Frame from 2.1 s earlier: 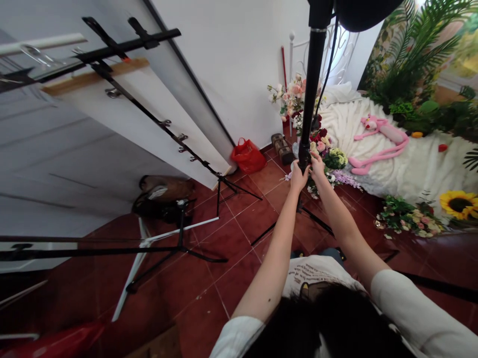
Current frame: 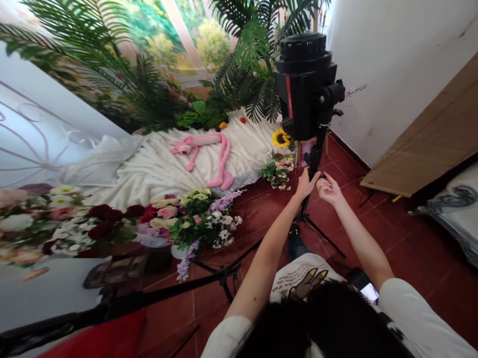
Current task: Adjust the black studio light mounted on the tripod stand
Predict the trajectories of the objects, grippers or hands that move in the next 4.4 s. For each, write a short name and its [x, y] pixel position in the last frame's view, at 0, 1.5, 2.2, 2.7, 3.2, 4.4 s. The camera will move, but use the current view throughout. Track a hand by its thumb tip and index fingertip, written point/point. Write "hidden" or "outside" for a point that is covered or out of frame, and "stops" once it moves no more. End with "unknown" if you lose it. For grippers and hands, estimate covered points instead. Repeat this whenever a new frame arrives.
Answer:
black red-striped studio light on tripod stand: [306, 94] [306, 92] [316, 53] [315, 39] [319, 35] [317, 39]
right hand: [323, 174]/[330, 181] [306, 173]/[312, 166] [302, 134]/[310, 141] [309, 127]/[314, 128] [319, 180]/[325, 181] [322, 174]/[324, 185]

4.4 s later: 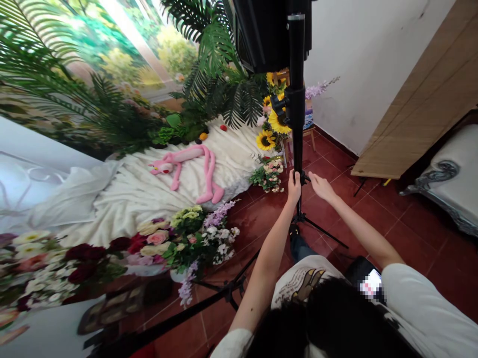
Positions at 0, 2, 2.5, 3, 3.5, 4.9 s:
black red-striped studio light on tripod stand: [273, 36] [294, 182] hidden hidden hidden hidden
right hand: [307, 173]/[311, 184] [178, 265]/[194, 270] [115, 318]/[81, 339] [102, 331]/[97, 333] [103, 330]/[98, 330] [138, 326]/[113, 326]

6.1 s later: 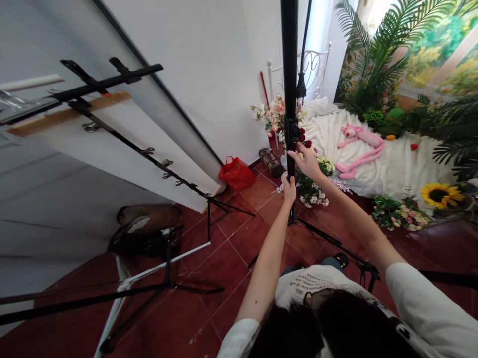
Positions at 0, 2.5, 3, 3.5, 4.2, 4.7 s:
black studio light with round reflector on tripod stand: [291, 89] [291, 93] [293, 95] [301, 183] stops

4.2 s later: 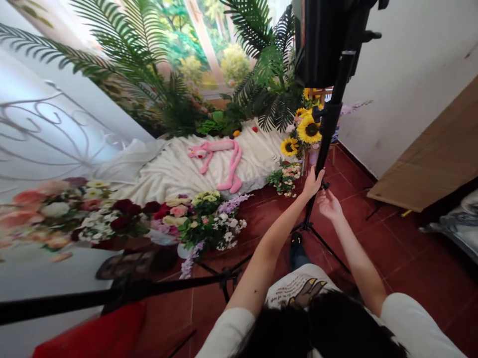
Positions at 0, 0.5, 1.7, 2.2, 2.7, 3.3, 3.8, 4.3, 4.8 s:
black red-striped studio light on tripod stand: [329, 45] [328, 53] [322, 58] [303, 89] [305, 107] stops
right hand: [324, 190]/[324, 192] [326, 182]/[332, 190] [313, 126]/[318, 119] unknown

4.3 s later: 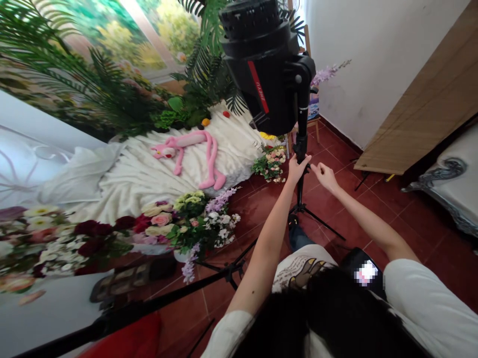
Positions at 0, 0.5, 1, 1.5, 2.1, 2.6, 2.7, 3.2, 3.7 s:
black red-striped studio light on tripod stand: [265, 72] [266, 72] [265, 72] [268, 85] [268, 85] hidden hidden hidden hidden
black studio light with round reflector on tripod stand: [112, 323] [112, 323] [112, 323] [112, 323] [112, 323] outside hidden outside outside
left hand: [311, 155]/[307, 158] [311, 155]/[307, 158] [312, 156]/[307, 159] [296, 183]/[296, 183] [167, 310]/[170, 310] outside/[56, 326] outside/[62, 324] unknown
right hand: [309, 165]/[317, 174] [302, 167]/[310, 167] [302, 165]/[318, 170] [300, 184]/[309, 194] [230, 257]/[247, 247] [136, 291]/[126, 287] [130, 292]/[112, 294] unknown

